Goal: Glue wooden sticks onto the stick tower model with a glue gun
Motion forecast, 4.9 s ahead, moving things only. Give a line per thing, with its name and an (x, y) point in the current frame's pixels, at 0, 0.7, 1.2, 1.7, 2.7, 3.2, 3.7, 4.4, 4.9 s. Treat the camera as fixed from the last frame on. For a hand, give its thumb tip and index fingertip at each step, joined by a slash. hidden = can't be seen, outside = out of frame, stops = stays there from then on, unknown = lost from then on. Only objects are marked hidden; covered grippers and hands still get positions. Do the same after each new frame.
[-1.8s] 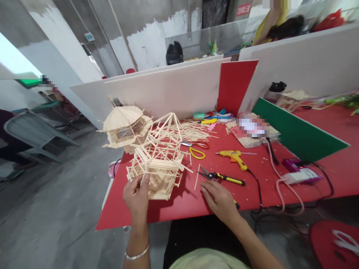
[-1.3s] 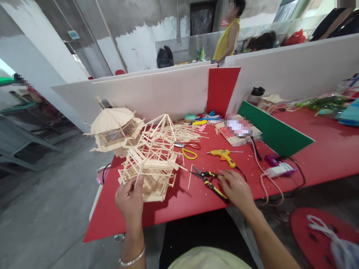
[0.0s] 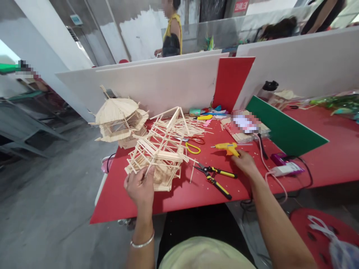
stick tower model with open roof frame: (160, 152) (165, 153) (173, 153) (175, 154) (173, 154) (172, 154) (174, 155) (171, 155) (171, 155)
yellow hot glue gun: (229, 149) (232, 145) (218, 150) (216, 151) (213, 155) (213, 156) (211, 154) (215, 159) (215, 158)
left hand: (153, 166)/(149, 167) (161, 157)/(156, 160) (166, 152)/(161, 158) (168, 152)/(163, 157) (167, 153)/(161, 159) (165, 153)/(161, 160) stops
right hand: (232, 154)/(232, 153) (227, 156)/(240, 151) (224, 159)/(230, 143) (223, 158)/(226, 145) (223, 159)/(226, 150) (223, 160)/(226, 152) (222, 159)/(224, 151) (226, 164)/(227, 155) (227, 164)/(226, 154)

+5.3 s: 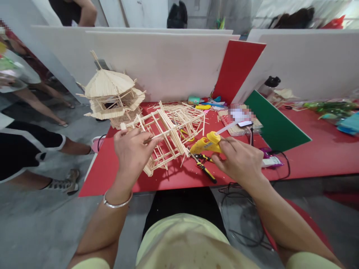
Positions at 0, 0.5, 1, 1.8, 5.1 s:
yellow hot glue gun: (207, 143) (204, 140) (206, 142) (229, 131) (143, 133)
left hand: (160, 136)/(153, 140) (160, 137)/(154, 142) (157, 137)/(151, 143) (144, 137)/(140, 138) unknown
right hand: (217, 150)/(218, 141) (215, 146)/(215, 138) (216, 148)/(217, 141) (218, 143)/(234, 148) (156, 143)/(157, 129)

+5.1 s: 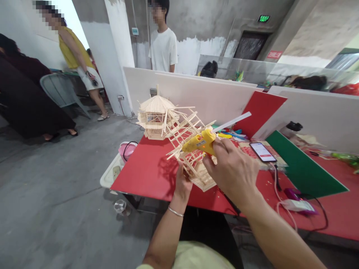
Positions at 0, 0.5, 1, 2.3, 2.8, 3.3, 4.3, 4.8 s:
stick tower model with open roof frame: hidden hidden (192, 148) hidden (192, 145) (194, 148) (175, 137) (162, 145)
yellow hot glue gun: (201, 142) (201, 146) (202, 142) (203, 146) (202, 146) (204, 143) (249, 150) (245, 170)
right hand: (212, 151)/(213, 141) (212, 155)/(212, 143) (214, 151)/(214, 141) (214, 156)/(214, 143) (213, 155)/(213, 143) (216, 153)/(215, 142) (242, 161)/(260, 169) (244, 179)/(246, 177)

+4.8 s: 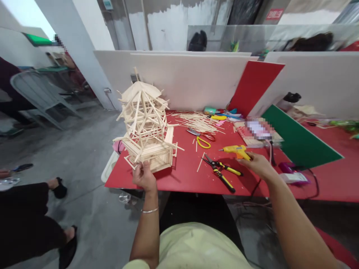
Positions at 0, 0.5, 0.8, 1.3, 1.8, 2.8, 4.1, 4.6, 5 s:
stick tower model with open roof frame: (148, 137) (153, 140) (156, 143) (156, 143) (157, 139) stops
yellow hot glue gun: (238, 151) (228, 148) stops
left hand: (145, 162)/(142, 163) (151, 164)/(150, 167) (158, 171)/(156, 170) (156, 177)/(152, 170) unknown
right hand: (237, 159)/(240, 157) (230, 152)/(232, 149) (229, 151)/(230, 146) (198, 156)/(197, 151) (193, 155)/(193, 148) (190, 151)/(187, 150) stops

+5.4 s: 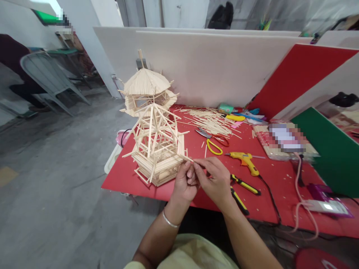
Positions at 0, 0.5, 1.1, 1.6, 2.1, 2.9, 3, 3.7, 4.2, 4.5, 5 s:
left hand: (191, 161)/(188, 172) (190, 162)/(188, 171) (191, 161)/(188, 172) (190, 163)/(188, 171) (190, 166)/(192, 163) (193, 175)/(189, 181) (193, 176)/(188, 182) (181, 173)/(186, 189) (196, 185)/(198, 185) (177, 180)/(181, 186) (189, 181)/(186, 186)
right hand: (198, 165)/(194, 162) (198, 165)/(193, 162) (199, 166)/(193, 162) (198, 166)/(193, 162) (198, 165)/(195, 159) (201, 174)/(199, 165) (201, 175)/(199, 167) (202, 184)/(199, 177) (193, 182)/(190, 179) (193, 177)/(195, 183) (195, 175)/(194, 175)

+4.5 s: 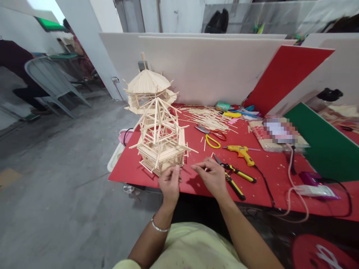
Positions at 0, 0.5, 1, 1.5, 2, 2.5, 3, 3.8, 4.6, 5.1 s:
yellow hot glue gun: (241, 152) (241, 152) (241, 152) (243, 152) (215, 150) (234, 163) (242, 159) (256, 151) stops
left hand: (179, 167)/(183, 172) (190, 168)/(188, 173) (187, 160)/(184, 155) (189, 160)/(184, 154) (190, 158)/(188, 155) (193, 164)/(191, 167) (204, 160)/(200, 164) (197, 165)/(200, 164) (180, 175)/(182, 170) (181, 174)/(183, 170)
right hand: (194, 164)/(196, 169) (196, 162)/(194, 164) (219, 168)/(218, 167) (246, 159)/(248, 159) (219, 161)/(217, 158) (236, 173)/(233, 168) unknown

